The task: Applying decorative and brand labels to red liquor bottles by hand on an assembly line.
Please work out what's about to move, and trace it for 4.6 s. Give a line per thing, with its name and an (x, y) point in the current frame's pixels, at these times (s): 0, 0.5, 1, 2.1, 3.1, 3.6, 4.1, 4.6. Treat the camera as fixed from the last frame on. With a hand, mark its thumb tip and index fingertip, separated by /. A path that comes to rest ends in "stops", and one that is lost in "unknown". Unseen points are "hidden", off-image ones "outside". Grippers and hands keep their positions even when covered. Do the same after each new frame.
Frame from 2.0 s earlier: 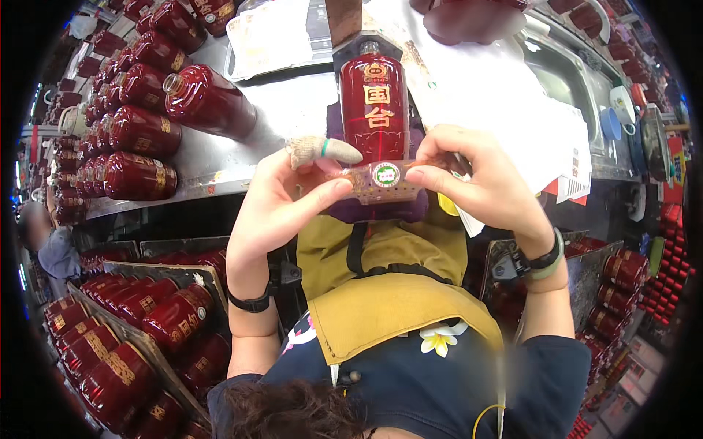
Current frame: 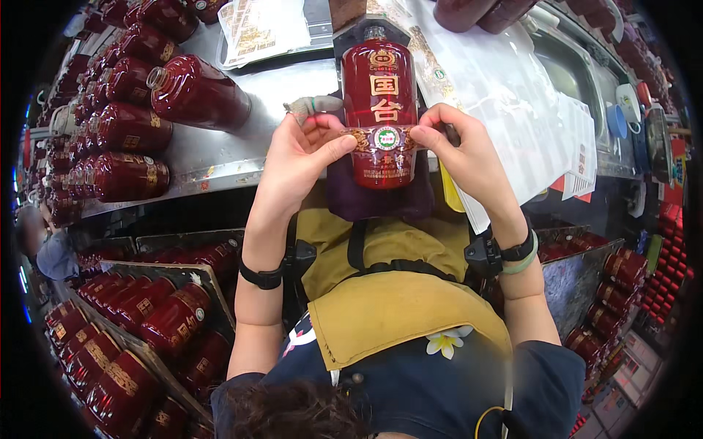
gold band label with green emblem: (384, 138) (386, 138) (385, 138) (377, 139) (387, 135) (388, 135) (395, 134) (397, 124)
dark green scraper card: (448, 134) (450, 134) (451, 134) (383, 138) (451, 116) hidden hidden hidden
left hand: (351, 135)/(337, 109) (349, 135)/(337, 110) (351, 135)/(338, 114) (393, 147)/(344, 80) (372, 154)/(340, 90) (336, 134)/(336, 114) (347, 131)/(341, 118) (399, 199)/(375, 156)
right hand: (413, 132)/(420, 135) (414, 131)/(417, 134) (414, 131)/(417, 133) (411, 144)/(386, 123) (435, 122)/(443, 82) (408, 186)/(432, 113) (386, 188)/(423, 90) (390, 178)/(429, 84)

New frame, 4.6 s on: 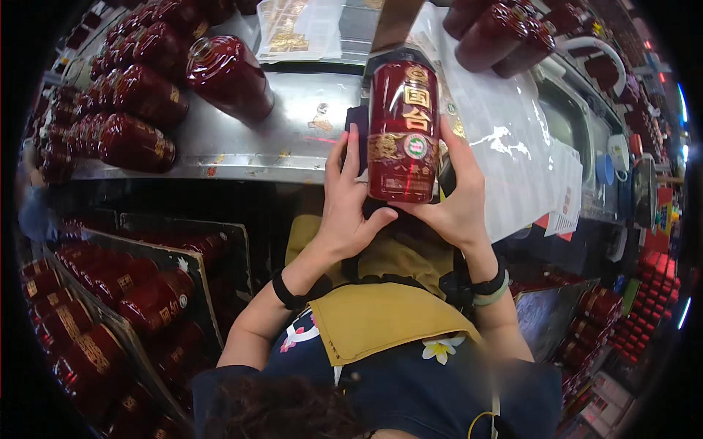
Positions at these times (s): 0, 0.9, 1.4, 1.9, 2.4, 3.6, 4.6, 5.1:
gold band label with green emblem: (409, 146) (395, 158) (398, 159) (401, 160) (395, 156) (395, 156) (402, 163) (400, 163)
dark green scraper card: hidden hidden hidden (444, 151) (425, 162) (411, 149) (466, 149) (446, 183)
left hand: (402, 214)/(382, 173) (378, 191)/(375, 146) (394, 204)/(397, 147) (401, 199)/(406, 142) (379, 190)/(377, 138) (394, 185)/(361, 120) (396, 205)/(364, 121) (373, 161)/(360, 111)
right hand: (396, 194)/(445, 115) (407, 161)/(425, 126) (419, 154)/(422, 125) (454, 148)/(461, 128) (433, 180)/(427, 179) (426, 160)/(423, 151) (461, 153)/(472, 139) (444, 177)/(449, 161)

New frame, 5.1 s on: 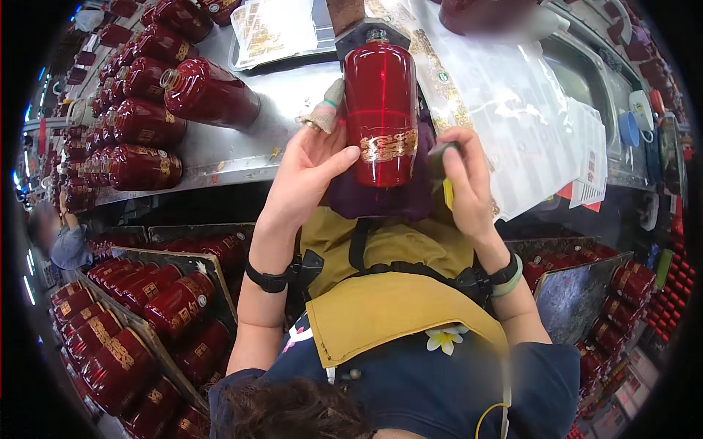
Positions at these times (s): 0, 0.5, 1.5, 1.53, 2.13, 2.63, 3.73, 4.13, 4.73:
gold band label with green emblem: (388, 145) (379, 142) (366, 141) (365, 141) (375, 141) (387, 140) stops
dark green scraper card: (442, 160) (418, 190) (409, 168) (408, 167) (408, 164) (435, 157) (427, 162) (426, 161) (419, 160)
left hand: (357, 147)/(341, 97) (346, 141)/(328, 109) (324, 134)/(313, 103) (326, 132)/(315, 103) (368, 154)/(333, 102) (385, 142)/(349, 96) unknown
right hand: (438, 154)/(444, 135) (383, 180)/(418, 166) (409, 148)/(421, 136) (408, 148)/(420, 136) (409, 145)/(417, 131) (442, 141)/(445, 127) (432, 146)/(438, 131) (430, 145)/(437, 131) (420, 142)/(430, 129)

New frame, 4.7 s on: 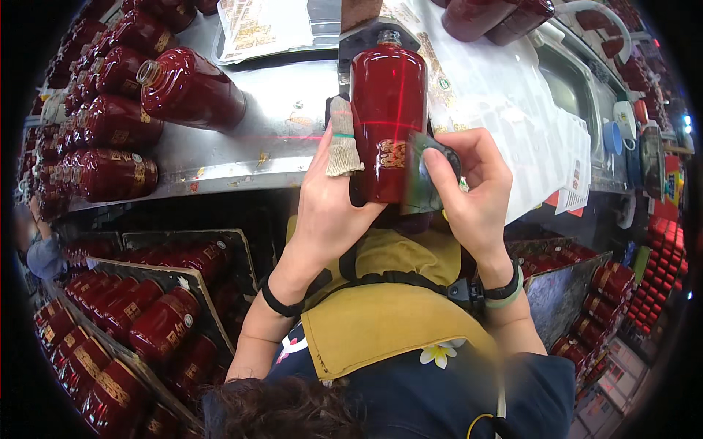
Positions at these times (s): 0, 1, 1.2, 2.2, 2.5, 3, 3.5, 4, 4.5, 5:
gold band label with green emblem: (392, 154) (391, 150) (391, 149) (392, 151) (392, 152) (390, 151) (393, 147) (391, 143) (372, 143) (390, 145)
dark green scraper card: (425, 173) (374, 158) (399, 92) (418, 64) (367, 61) (410, 99) (424, 110) (439, 121) (377, 186) (448, 129)
left hand: (384, 187)/(360, 103) (382, 186)/(357, 128) (378, 186)/(345, 125) (393, 179)/(376, 100) (414, 181)/(353, 97) (405, 181)/(344, 94) (391, 182)/(367, 128) (366, 193)/(365, 177) (381, 184)/(347, 121) (375, 184)/(386, 145)
right hand: (428, 155)/(438, 142) (406, 173)/(393, 155) (410, 137)/(401, 129) (443, 84)/(437, 68) (390, 75)/(382, 59) (426, 134)/(417, 130) (411, 217)/(393, 202) (440, 130)/(445, 114) (409, 175)/(402, 171) (438, 146)/(451, 130)

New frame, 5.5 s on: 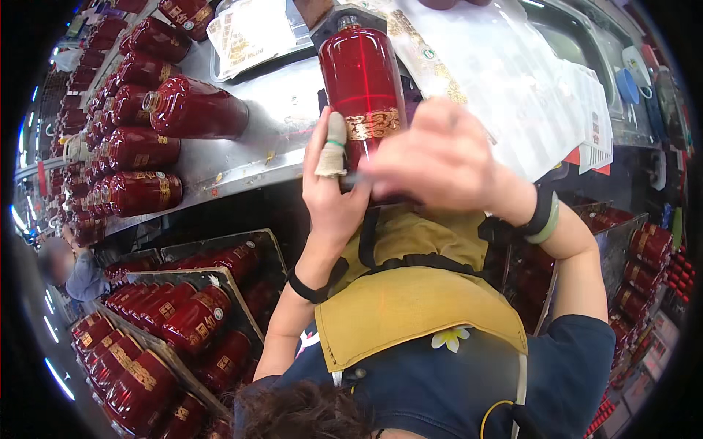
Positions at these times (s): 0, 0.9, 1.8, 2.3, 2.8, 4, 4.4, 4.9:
gold band label with green emblem: (371, 124) (361, 127) (356, 127) (372, 127) (371, 127) (366, 124) (382, 119) (391, 122)
dark green scraper card: (355, 178) (385, 78) (375, 164) (369, 207) (373, 158) (377, 132) (378, 193) (394, 200)
left hand: (369, 163)/(342, 117) (380, 163)/(394, 117) (365, 157)/(326, 105) (377, 163)/(335, 115) (370, 161)/(332, 114) (363, 168)/(333, 111) (364, 167)/(339, 120) (378, 187)/(347, 115)
right hand: (389, 174)/(379, 162) (401, 83)/(395, 72) (377, 142)/(364, 135) (400, 195)/(381, 197) (401, 171)/(383, 168) (403, 138)/(392, 147) (415, 200)/(388, 197) (416, 196)/(409, 188)

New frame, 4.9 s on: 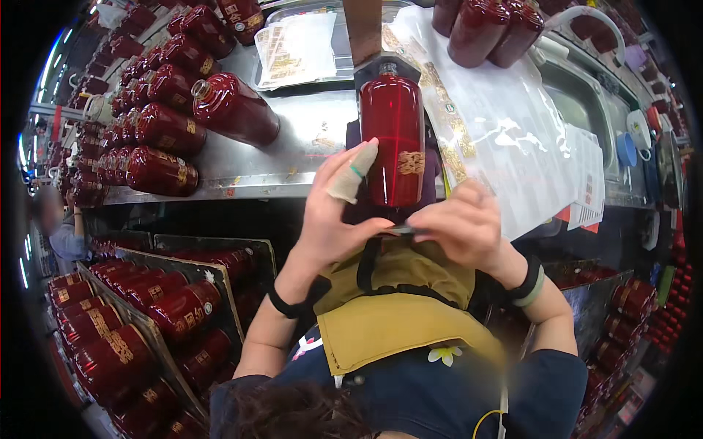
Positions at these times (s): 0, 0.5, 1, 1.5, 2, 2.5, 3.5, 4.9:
dark green scraper card: (401, 230) (459, 182) (461, 151) hidden hidden hidden hidden hidden
small gold patterned label: hidden hidden hidden hidden (316, 59) (316, 59) (331, 61) (329, 53)
white sheet of gold labels: (297, 49) (296, 47) (314, 42) (308, 41) (301, 42) (305, 37) stops
left hand: (387, 218)/(373, 150) (339, 64)/(306, 67) (352, 68)/(329, 63) (351, 85)/(324, 71) (356, 100)/(333, 85) (348, 107)/(327, 90) (345, 103)/(344, 77) (325, 54)/(314, 44)
right hand: (420, 230)/(416, 221) (466, 175)/(466, 163) (475, 146)/(472, 133) (381, 24)/(385, 18) (372, 76)/(324, 54) (370, 66)/(323, 55) (347, 63)/(350, 57) (342, 45)/(339, 46)

